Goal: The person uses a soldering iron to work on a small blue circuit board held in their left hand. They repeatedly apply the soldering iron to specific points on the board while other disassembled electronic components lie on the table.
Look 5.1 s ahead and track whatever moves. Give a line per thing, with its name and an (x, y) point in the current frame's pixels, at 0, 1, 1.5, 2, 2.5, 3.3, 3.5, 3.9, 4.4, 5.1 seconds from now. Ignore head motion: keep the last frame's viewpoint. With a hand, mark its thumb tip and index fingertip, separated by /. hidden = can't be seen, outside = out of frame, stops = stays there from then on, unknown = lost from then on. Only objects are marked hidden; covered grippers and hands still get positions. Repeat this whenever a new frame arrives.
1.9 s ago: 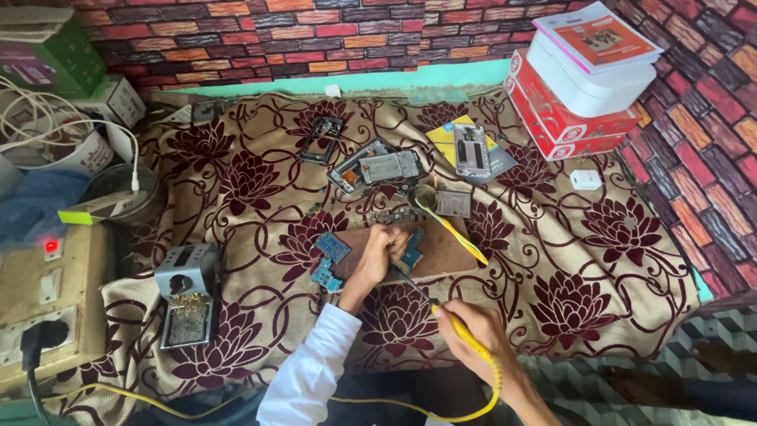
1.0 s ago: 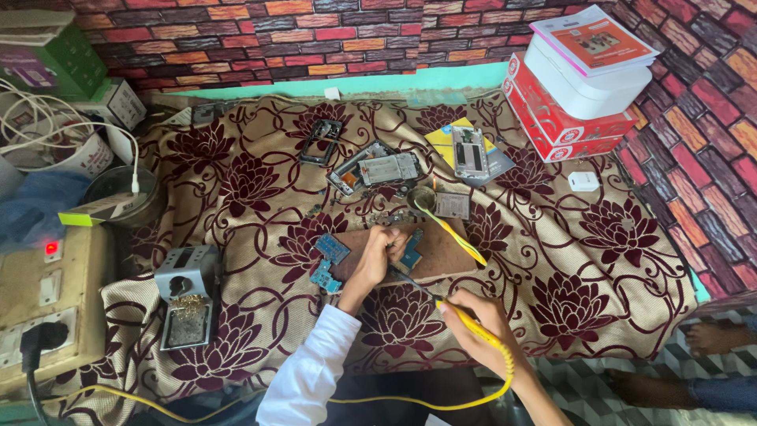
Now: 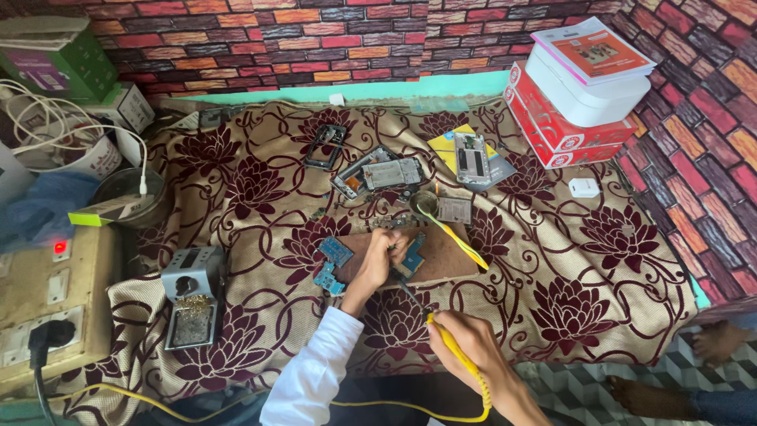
yellow soldering iron: (435, 324) (443, 316) (435, 317) (446, 308) (436, 315) (433, 322) (432, 323) (436, 319) (430, 327) (450, 295)
right hand: (433, 329)/(437, 327) (445, 322)/(448, 320) (433, 328)/(438, 324) (450, 303)/(462, 321) (430, 323)/(437, 323) (435, 323)/(443, 334) (432, 324)/(442, 334) (438, 320)/(442, 328) (432, 348)/(428, 326) (454, 290)/(456, 303)

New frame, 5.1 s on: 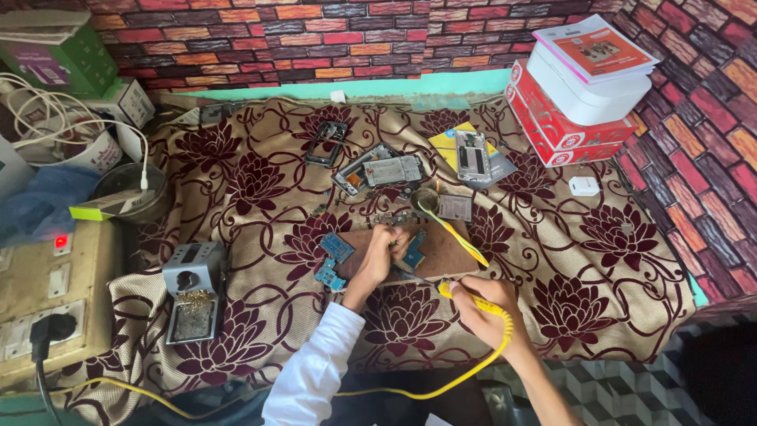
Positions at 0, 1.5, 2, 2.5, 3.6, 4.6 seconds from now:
yellow soldering iron: (451, 291) (433, 324) (448, 312) (441, 313) (437, 304) (453, 309)
small blue circuit board: (413, 256) (412, 254) (411, 254) (412, 255) (363, 236) (408, 255)
right hand: (454, 286)/(457, 299) (433, 330)/(437, 321) (456, 315)/(451, 319) (439, 324)/(445, 310) (435, 304)/(438, 311) (457, 312)/(456, 313)

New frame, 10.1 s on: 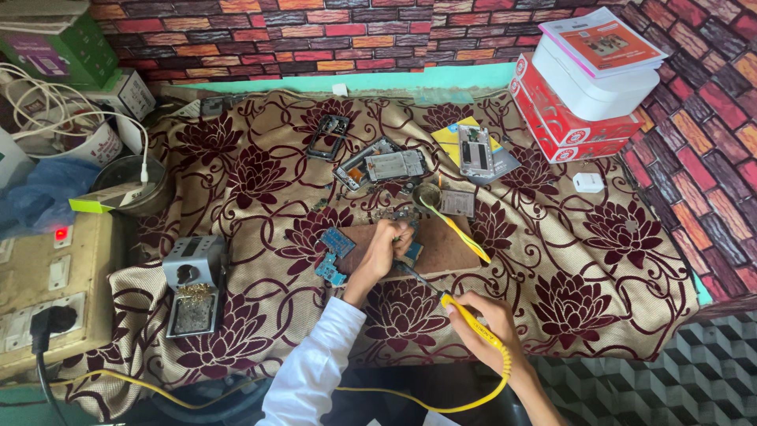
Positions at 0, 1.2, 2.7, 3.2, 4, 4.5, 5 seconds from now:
yellow soldering iron: (451, 303) (448, 274) (448, 297) (454, 311) (434, 330) (427, 335) (425, 334)
right hand: (450, 310)/(452, 309) (448, 275)/(455, 283) (447, 298)/(454, 306) (461, 314)/(455, 318) (433, 344)/(431, 325) (425, 349)/(423, 333) (422, 348)/(422, 331)

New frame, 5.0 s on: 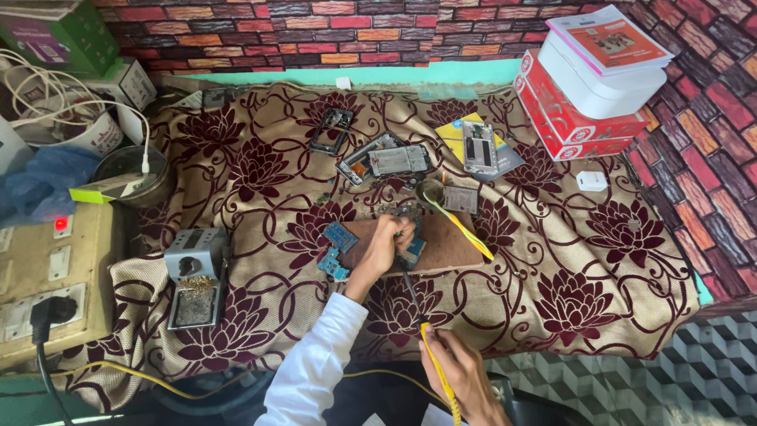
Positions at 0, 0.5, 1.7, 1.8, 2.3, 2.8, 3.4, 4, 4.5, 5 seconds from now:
yellow soldering iron: (427, 333) (425, 334) (423, 335) (425, 336) (451, 313) (439, 325) (440, 317) (457, 290) (459, 283) (455, 283)
right hand: (424, 346)/(423, 329) (420, 345)/(424, 327) (419, 348)/(424, 329) (420, 347)/(425, 331) (452, 319)/(453, 310) (437, 330)/(440, 324) (440, 324)/(442, 318) (463, 287)/(463, 300) (463, 276)/(463, 293) (454, 286)/(459, 291)

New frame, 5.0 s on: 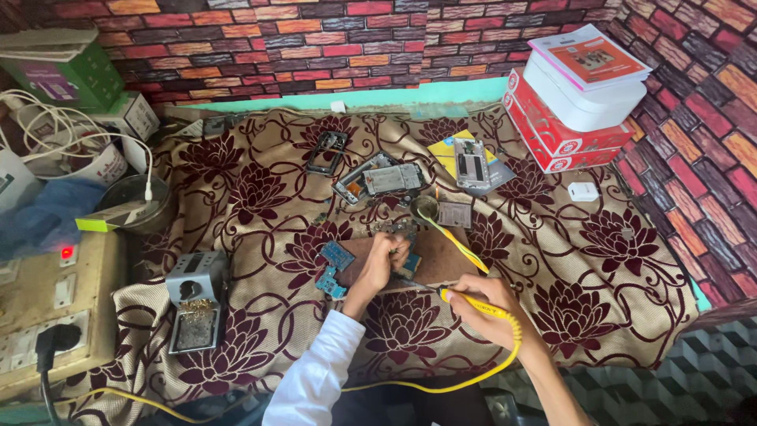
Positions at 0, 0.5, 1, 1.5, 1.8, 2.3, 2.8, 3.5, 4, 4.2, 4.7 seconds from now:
yellow soldering iron: (451, 296) (449, 296) (452, 295) (458, 290) (456, 292) (452, 295) (453, 292) (450, 299) (450, 309) (446, 311) (451, 297)
right hand: (449, 299)/(455, 304) (447, 296)/(453, 302) (453, 293)/(461, 308) (461, 286)/(469, 304) (458, 289)/(465, 305) (451, 299)/(458, 302) (455, 290)/(462, 304) (448, 305)/(455, 310) (449, 310)/(457, 318) (444, 315)/(449, 318) (451, 293)/(459, 308)

